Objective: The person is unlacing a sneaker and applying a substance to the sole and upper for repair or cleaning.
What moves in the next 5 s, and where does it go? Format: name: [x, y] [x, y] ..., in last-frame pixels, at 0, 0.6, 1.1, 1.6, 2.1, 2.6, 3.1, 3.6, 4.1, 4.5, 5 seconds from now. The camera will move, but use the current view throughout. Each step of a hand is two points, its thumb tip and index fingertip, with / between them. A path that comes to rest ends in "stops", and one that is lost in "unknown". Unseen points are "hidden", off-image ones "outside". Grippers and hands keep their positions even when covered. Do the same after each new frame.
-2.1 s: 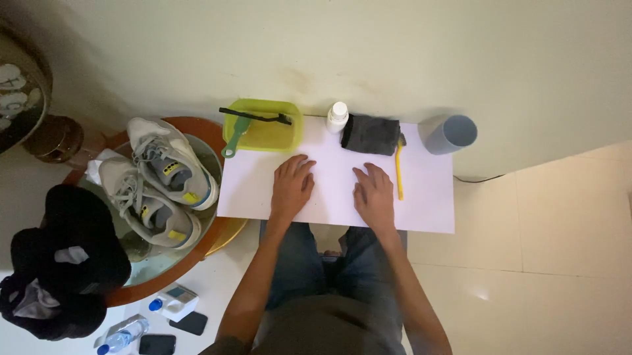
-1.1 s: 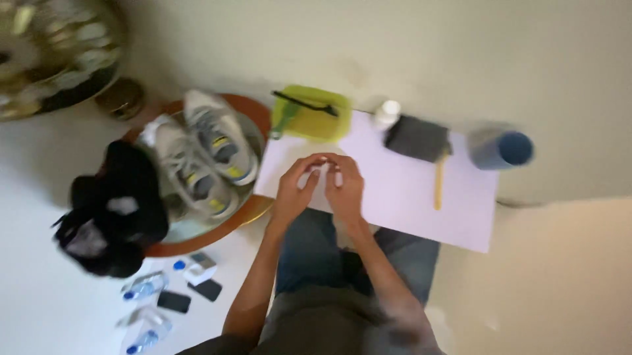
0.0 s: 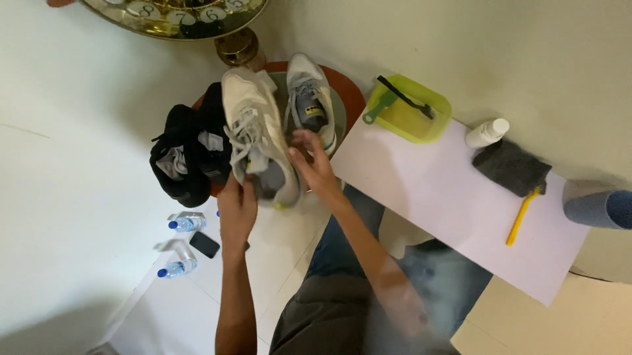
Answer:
grey and white sneaker: [259, 138] [344, 196] [355, 195] [339, 179] [328, 180] stops
left hand: [242, 179]/[243, 162] [301, 186]/[302, 176] [310, 170]/[322, 162] [314, 171]/[331, 168] [336, 177]/[334, 172] [330, 154]/[331, 158] [326, 156]/[306, 132] [328, 180]/[330, 178] [337, 184]/[330, 181] [329, 184]/[323, 184] [330, 180]/[323, 184]
right hand: [293, 149]/[295, 132] [346, 194]/[362, 178] [349, 202]/[365, 182] [347, 199]/[352, 182] [336, 189]/[338, 179] [339, 187]/[335, 177] [334, 183]/[341, 178] [331, 188]/[342, 169] [334, 193]/[347, 163] [340, 189]/[349, 162] [338, 186]/[348, 171]

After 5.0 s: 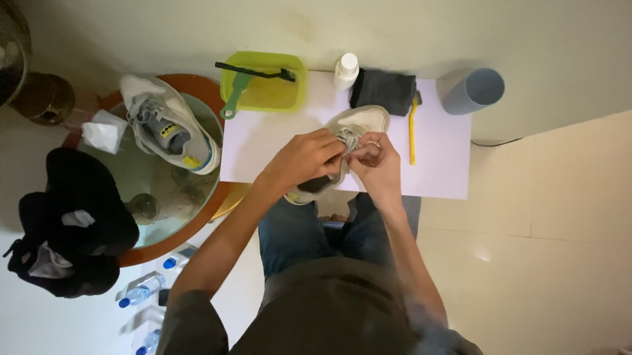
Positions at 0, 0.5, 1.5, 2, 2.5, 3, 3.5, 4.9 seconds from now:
left hand: [340, 153]/[333, 158] [343, 154]/[344, 157] [344, 155]/[339, 154] [345, 150]/[339, 152] [340, 156]/[339, 153] [345, 146]/[342, 145] [339, 130]/[342, 129] [336, 165]/[341, 150]
right hand: [349, 160]/[360, 143] [351, 159]/[347, 151] [353, 157]/[351, 157] [351, 155]/[352, 151] [351, 153]/[351, 157] [355, 154]/[350, 153] [356, 154]/[348, 156] [359, 156]/[354, 147]

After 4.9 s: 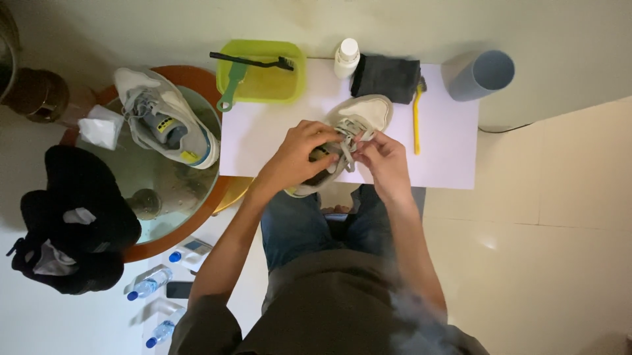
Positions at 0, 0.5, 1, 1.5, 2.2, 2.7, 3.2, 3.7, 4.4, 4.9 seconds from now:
left hand: [336, 157]/[341, 141] [339, 130]/[346, 124] [333, 100]/[340, 106] [308, 91]/[324, 101] [337, 137]/[339, 138] [324, 126]/[328, 116] [324, 143]/[331, 140] [307, 132]/[306, 122] [328, 139]/[322, 135] [325, 144]/[322, 134]
right hand: [360, 147]/[355, 138] [345, 159]/[352, 150] [338, 157]/[339, 148] [335, 152]/[334, 149] [348, 146]/[345, 151] [353, 155]/[354, 148] [403, 160]/[378, 157] [386, 145]/[400, 123] [332, 131]/[333, 128] [355, 109]/[345, 105]

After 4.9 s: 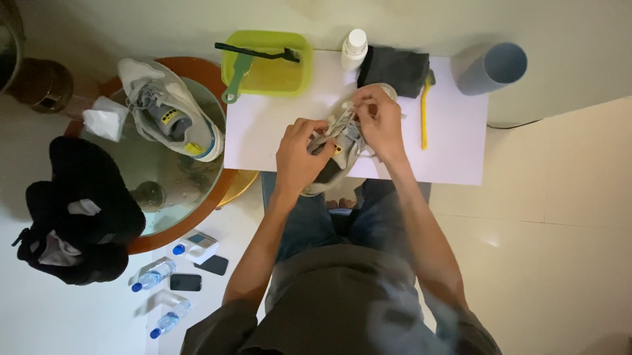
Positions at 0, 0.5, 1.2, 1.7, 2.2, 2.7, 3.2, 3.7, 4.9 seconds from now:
left hand: [331, 138]/[327, 128] [332, 140]/[328, 130] [330, 139]/[324, 132] [329, 139]/[328, 131] [316, 137]/[317, 134] [317, 137]/[319, 131] [320, 137]/[321, 133] [326, 133]/[327, 129] [299, 119]/[301, 117]
right hand: [361, 103]/[351, 98] [337, 130]/[338, 124] [341, 122]/[341, 124] [336, 125]/[332, 125] [330, 133]/[325, 129] stops

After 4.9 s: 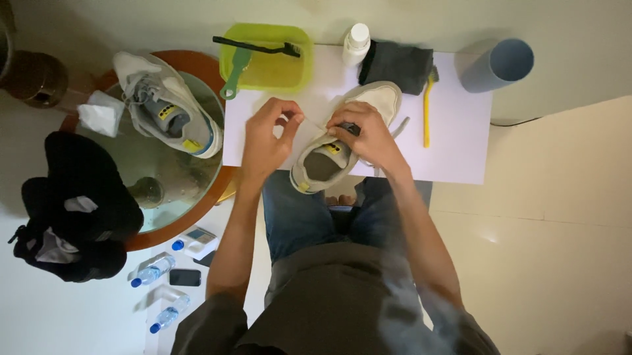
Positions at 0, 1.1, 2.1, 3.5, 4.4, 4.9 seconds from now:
left hand: [299, 114]/[301, 112] [331, 141]/[337, 131] [377, 148]/[371, 140] [357, 146]/[359, 134] [353, 143]/[361, 140] [349, 142]/[357, 134]
right hand: [326, 129]/[328, 128] [370, 132]/[371, 127] [453, 127]/[436, 117] [362, 147]/[366, 129] [355, 145]/[346, 149] [357, 145]/[349, 158]

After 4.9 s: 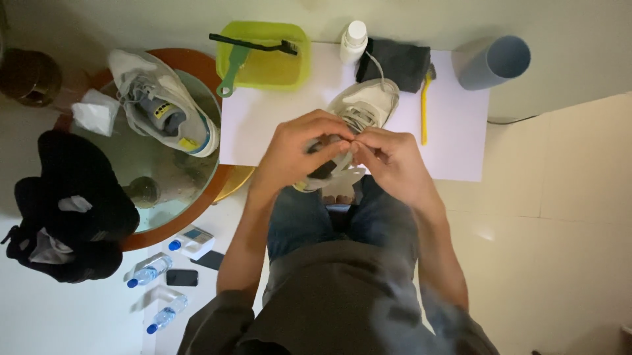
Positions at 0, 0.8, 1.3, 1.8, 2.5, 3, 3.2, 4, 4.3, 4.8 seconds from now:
grey and white sneaker: [348, 134] [345, 135] [350, 133] [350, 131] [354, 121] stops
left hand: [347, 141]/[355, 133] [331, 117]/[341, 111] [347, 149]/[353, 137] [351, 118]/[348, 118] [361, 156]/[355, 139] [359, 155]/[357, 148] [359, 156]/[358, 149] [359, 157]/[358, 146] [359, 155]/[359, 146] [357, 157]/[360, 140]
right hand: [355, 144]/[347, 158] [366, 133]/[365, 140] [374, 133]/[370, 125] [356, 145]/[361, 136] [379, 104]/[375, 98] [370, 122]/[382, 126] [368, 133]/[371, 140] [381, 115]/[377, 126] [378, 124]/[377, 138] [410, 97]/[406, 107]

